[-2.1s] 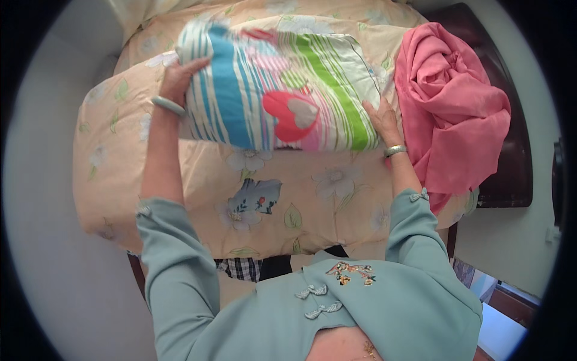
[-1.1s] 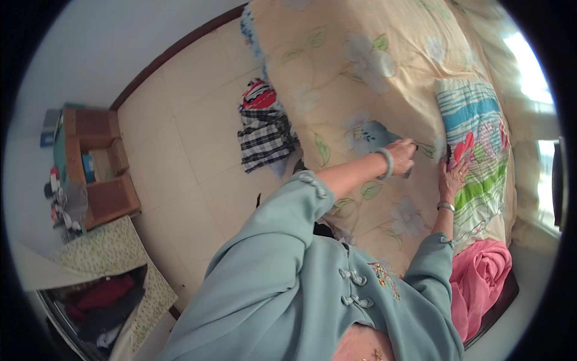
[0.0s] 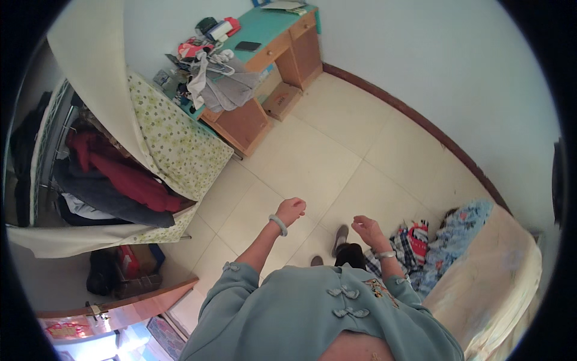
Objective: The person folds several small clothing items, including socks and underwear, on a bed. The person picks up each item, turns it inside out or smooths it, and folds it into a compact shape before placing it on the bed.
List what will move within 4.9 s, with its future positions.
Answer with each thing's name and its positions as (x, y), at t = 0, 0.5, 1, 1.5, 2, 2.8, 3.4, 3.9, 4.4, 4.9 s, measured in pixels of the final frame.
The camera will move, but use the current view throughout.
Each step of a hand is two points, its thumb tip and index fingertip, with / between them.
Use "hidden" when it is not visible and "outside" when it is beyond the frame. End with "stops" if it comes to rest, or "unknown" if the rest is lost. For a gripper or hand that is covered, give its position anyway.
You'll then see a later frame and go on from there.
left hand: (304, 203)/(305, 206) (258, 147)/(261, 148) (231, 134)/(235, 136) (205, 99)/(205, 100) (207, 70)/(200, 67) (193, 72)/(191, 71) (192, 70)/(191, 69) (193, 71)/(193, 70) (195, 71)/(195, 70) (187, 69)/(186, 69)
right hand: (354, 227)/(355, 222) (326, 153)/(328, 154) (258, 61)/(265, 50) (251, 57)/(254, 47) (249, 59)/(250, 49) (252, 59)/(251, 44) (252, 59)/(252, 45) stops

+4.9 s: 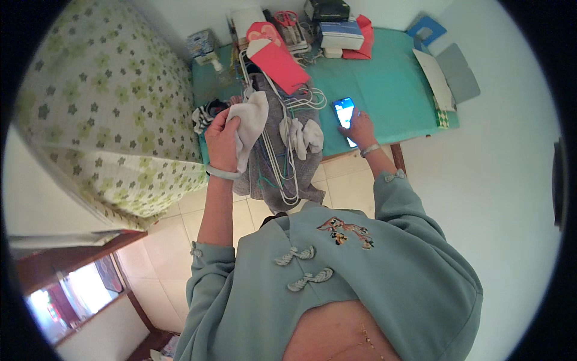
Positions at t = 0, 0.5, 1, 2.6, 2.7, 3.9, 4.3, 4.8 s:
white sock: (249, 122) (236, 129) (239, 116) (254, 135) (254, 134) (283, 153) stops
left hand: (237, 119)/(236, 108) (227, 129)/(224, 119) (219, 111)/(221, 98) (238, 127)/(236, 114) (237, 127)/(235, 113) (264, 157)/(243, 151) (281, 150)/(258, 146) (228, 171)/(224, 171)
right hand: (342, 129)/(356, 111) (341, 125)/(356, 110) (254, 97)/(247, 87) (274, 86)/(274, 77) (270, 89)/(271, 79) (297, 113)/(290, 99) (298, 102)/(292, 97) (280, 118)/(273, 107)

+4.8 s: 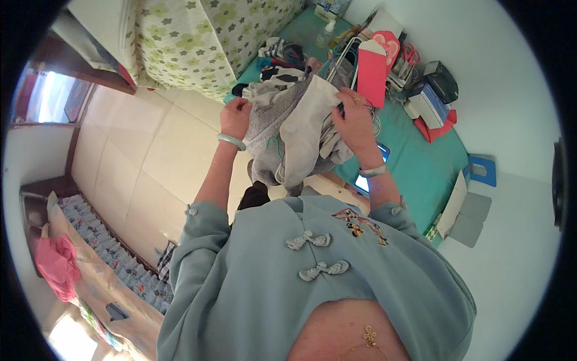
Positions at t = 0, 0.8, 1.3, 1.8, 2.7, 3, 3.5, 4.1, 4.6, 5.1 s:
white sock: (304, 128) (304, 128) (304, 128) (304, 128) (304, 128) (304, 128) (304, 128) (304, 128) (289, 114) (127, 213)
white sock: (334, 144) (334, 144) (334, 144) (334, 144) (334, 144) (335, 148) (336, 159) (302, 144) (270, 170) (139, 248)
bunch of assorted socks: (275, 72) (275, 72) (275, 72) (295, 67) (275, 68) (257, 60) (273, 118) (270, 122) (227, 159) (136, 251)
pale patterned sock with black toe: hidden hidden (358, 118) (351, 113) (362, 120) (348, 136) hidden hidden hidden hidden
pale grey sock: (270, 90) (279, 88) (365, 62) (359, 122) (367, 133) (342, 149) (351, 177) (314, 158) hidden hidden
left hand: (251, 104)/(247, 101) (290, 125)/(286, 115) (274, 110)/(264, 83) (287, 83)/(291, 48) (270, 69)/(268, 52) (250, 69)/(251, 65) (256, 127)/(262, 114) (259, 126)/(267, 110) (214, 175)/(214, 152) (148, 244)/(144, 236)
right hand: (335, 109)/(339, 97) (282, 84)/(283, 82) (375, 58)/(374, 52) (348, 130)/(360, 107) (354, 143)/(368, 126) (326, 162)/(356, 142) (346, 168)/(352, 154) (303, 137)/(311, 127) (266, 173)/(266, 148) (152, 235)/(148, 219)

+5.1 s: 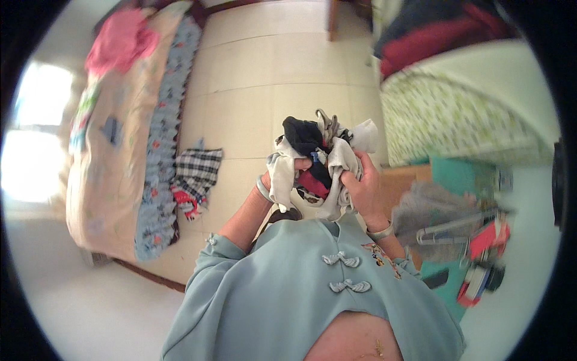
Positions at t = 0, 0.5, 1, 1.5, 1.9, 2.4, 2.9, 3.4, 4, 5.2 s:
white sock: (363, 136) (218, 96) (157, 83) (119, 78) (124, 83) (124, 83) (124, 87) (117, 86) (113, 88) (86, 83)
white sock: (342, 171) (183, 119) (135, 86) (103, 82) (117, 84) (127, 73) (124, 70) (124, 70) (102, 63) (86, 72)
bunch of assorted socks: (307, 158) (180, 132) (137, 113) (112, 102) (120, 102) stops
pale grey sock: hidden hidden hidden hidden (121, 78) (131, 66) stops
left hand: (306, 164)/(309, 153) (188, 137)/(191, 133) (139, 114)/(136, 110) (119, 105)/(116, 104) (127, 118)/(125, 128) (130, 111)/(131, 112) (125, 93)/(130, 94) (118, 89)/(122, 89) (111, 92)/(116, 88) (90, 84)/(89, 82)
right hand: (345, 172)/(347, 155) (202, 118)/(203, 110) (148, 92)/(150, 91) (114, 84)/(114, 83) (130, 81)/(130, 79) (138, 67)/(138, 65) (127, 85)/(130, 86) (137, 70)/(137, 70) (107, 58)/(107, 62) (88, 74)/(89, 73)

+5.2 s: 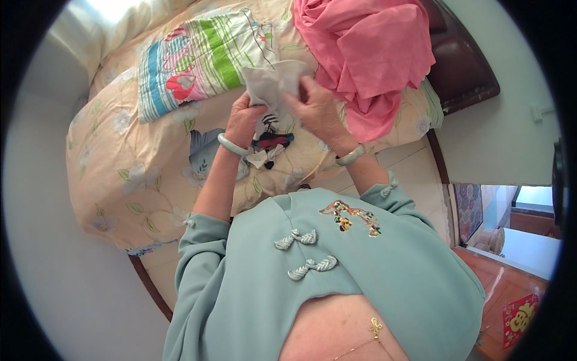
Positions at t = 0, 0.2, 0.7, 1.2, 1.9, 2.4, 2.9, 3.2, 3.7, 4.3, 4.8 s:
white sock: (263, 86) (269, 74) (281, 86) (284, 67) (273, 122) (274, 123) (277, 120) (272, 124) (269, 131) (268, 136) (272, 160)
white sock: (290, 79) (284, 71) (285, 86) (287, 66) (273, 122) (274, 123) (277, 120) (272, 124) (269, 131) (268, 136) (272, 161)
left hand: (266, 105)/(269, 88) (271, 103)/(279, 83) (266, 75)/(274, 51) (285, 98)/(282, 83) (257, 101)/(275, 100) (258, 103)/(273, 102) (271, 131)/(272, 119) (269, 136)/(265, 119) (264, 133)/(266, 127) (254, 137)/(260, 133) (254, 145)/(274, 139)
right hand: (288, 96)/(293, 89) (274, 98)/(274, 86) (268, 61)/(287, 36) (286, 40)/(288, 33) (284, 141)/(277, 124) (287, 112)/(288, 110) (291, 112)/(290, 116) (289, 119)/(295, 124) (279, 135)/(275, 130) (276, 146)/(278, 140) (277, 132)/(275, 139)

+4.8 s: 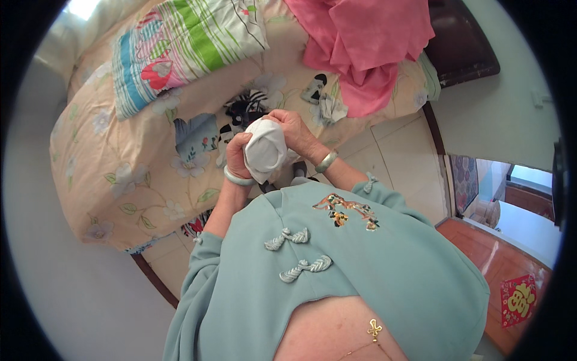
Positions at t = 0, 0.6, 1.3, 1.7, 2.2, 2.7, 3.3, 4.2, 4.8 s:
white sock: (265, 149) (296, 156) (287, 152) (297, 132) (297, 125) stops
white sock: (265, 149) (296, 156) (287, 152) (297, 132) (297, 125) stops
bunch of assorted socks: (243, 111) (243, 111) (243, 111) (243, 111) (243, 111) (243, 111) (243, 111) (211, 113) (209, 122)
pale patterned sock with black toe: (315, 88) (315, 88) (315, 88) (315, 88) (304, 76) (246, 129) (232, 150) (218, 163) (211, 178)
left hand: (244, 133)/(265, 125) (263, 132)/(285, 128) (275, 150)/(281, 148) (282, 150)/(277, 147) (268, 150)/(274, 154) (254, 143)/(256, 133) (244, 161)/(244, 150) (230, 172)/(228, 161) (222, 186)/(220, 175)
right hand: (268, 116)/(267, 123) (273, 132)/(265, 136) (298, 137)/(301, 137) (306, 118)/(313, 111) (309, 91)/(309, 87) (274, 140)/(270, 138) (263, 104)/(263, 99) (270, 108)/(267, 103) (238, 145)/(235, 144)

